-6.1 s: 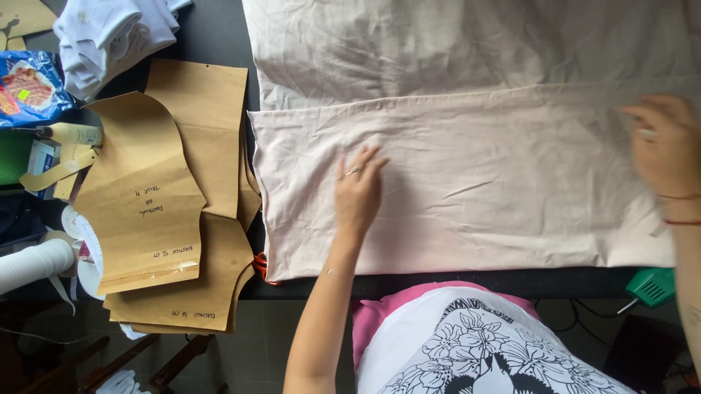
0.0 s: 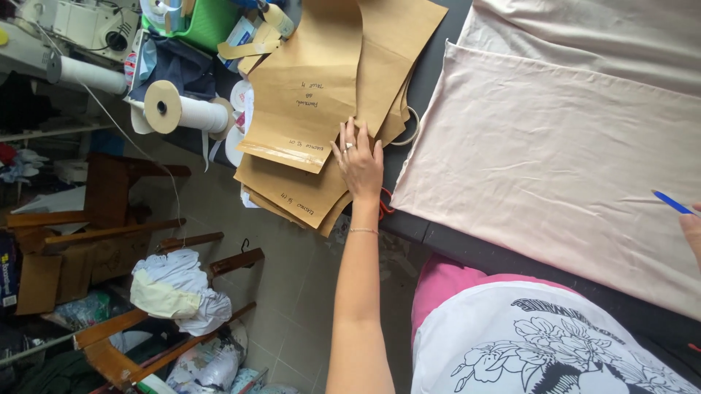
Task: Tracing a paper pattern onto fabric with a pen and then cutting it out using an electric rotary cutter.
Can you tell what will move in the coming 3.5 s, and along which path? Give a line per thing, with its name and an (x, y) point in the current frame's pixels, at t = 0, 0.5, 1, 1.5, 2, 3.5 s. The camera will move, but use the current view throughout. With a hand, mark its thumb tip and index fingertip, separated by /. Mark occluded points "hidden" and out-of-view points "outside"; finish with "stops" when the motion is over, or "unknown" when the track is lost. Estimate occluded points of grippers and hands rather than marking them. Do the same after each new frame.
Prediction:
long brown paper pants pattern (24 meses): (386, 66) (356, 36) (610, 166) (618, 181) (594, 194) (589, 180)
short brown paper pants pattern (talle 4): (305, 88) (282, 76) (310, 83) stops
left hand: (376, 146)/(365, 127) (322, 92)/(313, 99) (580, 259)/(577, 260) (459, 167)/(454, 161) (431, 184)/(424, 186) (586, 216)/(606, 182)

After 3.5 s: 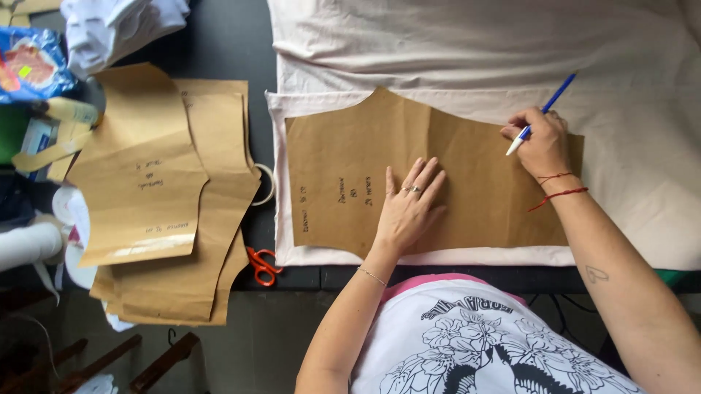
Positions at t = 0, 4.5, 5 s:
pale pink fabric: (493, 137) (476, 137) (479, 136)
long brown paper pants pattern (24 meses): (433, 175) (443, 189) (443, 189)
left hand: (443, 207)/(444, 174) (265, 233)/(265, 237) (294, 254)/(289, 259)

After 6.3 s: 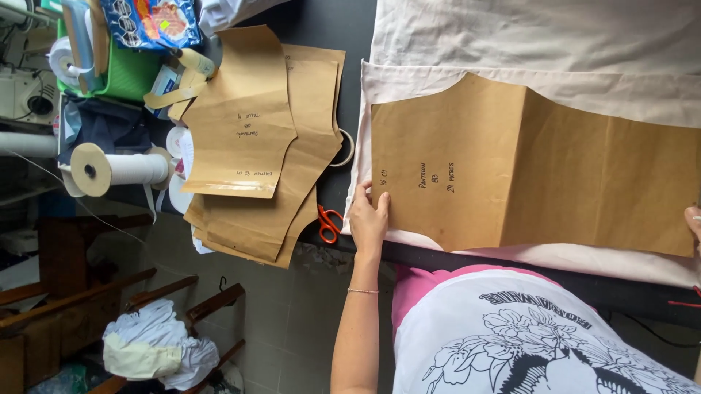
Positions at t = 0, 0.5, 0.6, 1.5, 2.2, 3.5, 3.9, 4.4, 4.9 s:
long brown paper pants pattern (24 meses): (526, 175) (516, 171) (516, 168) (519, 173) (514, 167) stops
blue pen with white cap: outside (700, 219) outside outside outside (626, 157) (456, 149) (369, 182) (377, 69)
left hand: (385, 195)/(372, 183) (369, 191)/(360, 191) (370, 189)/(360, 188) (518, 194)/(516, 154) (519, 188)/(516, 146) (453, 174)/(436, 142) (418, 203)/(397, 174) (416, 220)/(401, 198) (421, 217)/(396, 171)
right hand: (676, 209)/(681, 203) (676, 208)/(689, 203) (674, 202)/(693, 200) (682, 213)/(691, 209) (682, 206)/(697, 206) (584, 159)/(603, 136) (456, 132)/(434, 142) (360, 201)/(359, 195) (369, 94)/(367, 94)

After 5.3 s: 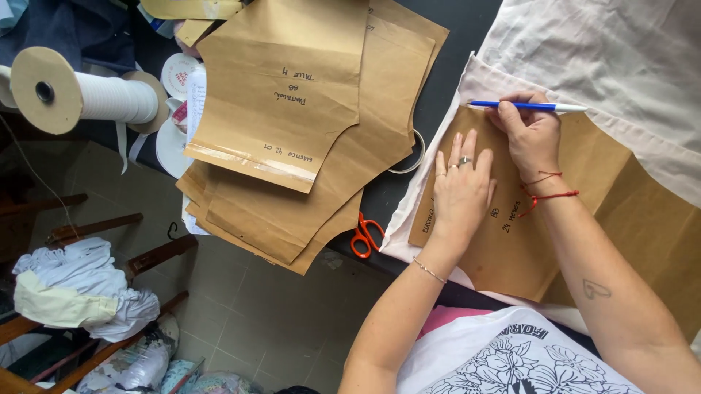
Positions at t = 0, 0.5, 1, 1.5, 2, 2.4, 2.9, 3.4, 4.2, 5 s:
blue pen with white cap: (528, 106) (617, 113) (647, 130) outside outside outside outside (586, 299) outside (498, 280)
left hand: (491, 183)/(485, 161) (521, 188)/(503, 133) (582, 246)/(603, 208) (594, 260)/(617, 212) (682, 310)/outside (682, 322)/outside (644, 305)/(690, 292) (495, 275)/(517, 268) (476, 272)/(535, 267) (421, 239)/(430, 243)
right hand: (502, 102)/(506, 103) (587, 109)/(589, 111) (626, 117)/(626, 116) outside outside outside outside (563, 303)/(554, 296) (680, 333)/(671, 327) (481, 278)/(469, 272)

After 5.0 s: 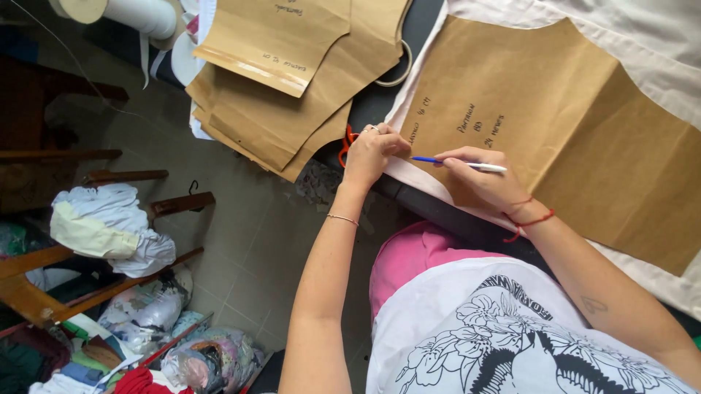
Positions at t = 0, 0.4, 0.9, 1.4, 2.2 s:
long brown paper pants pattern (24 meses): (570, 142) (570, 142) (570, 142) (570, 142) (680, 164)
blue pen with white cap: (460, 164) (466, 173) (622, 201) outside hidden
left hand: (400, 147)/(407, 150) (395, 144)/(404, 150) (413, 155)/(431, 152) (502, 199)/(561, 168) (443, 123)/(461, 102)
right hand: (444, 161)/(434, 157) (452, 170)/(443, 166) (631, 166)/(611, 200) outside (660, 218)/(667, 209)

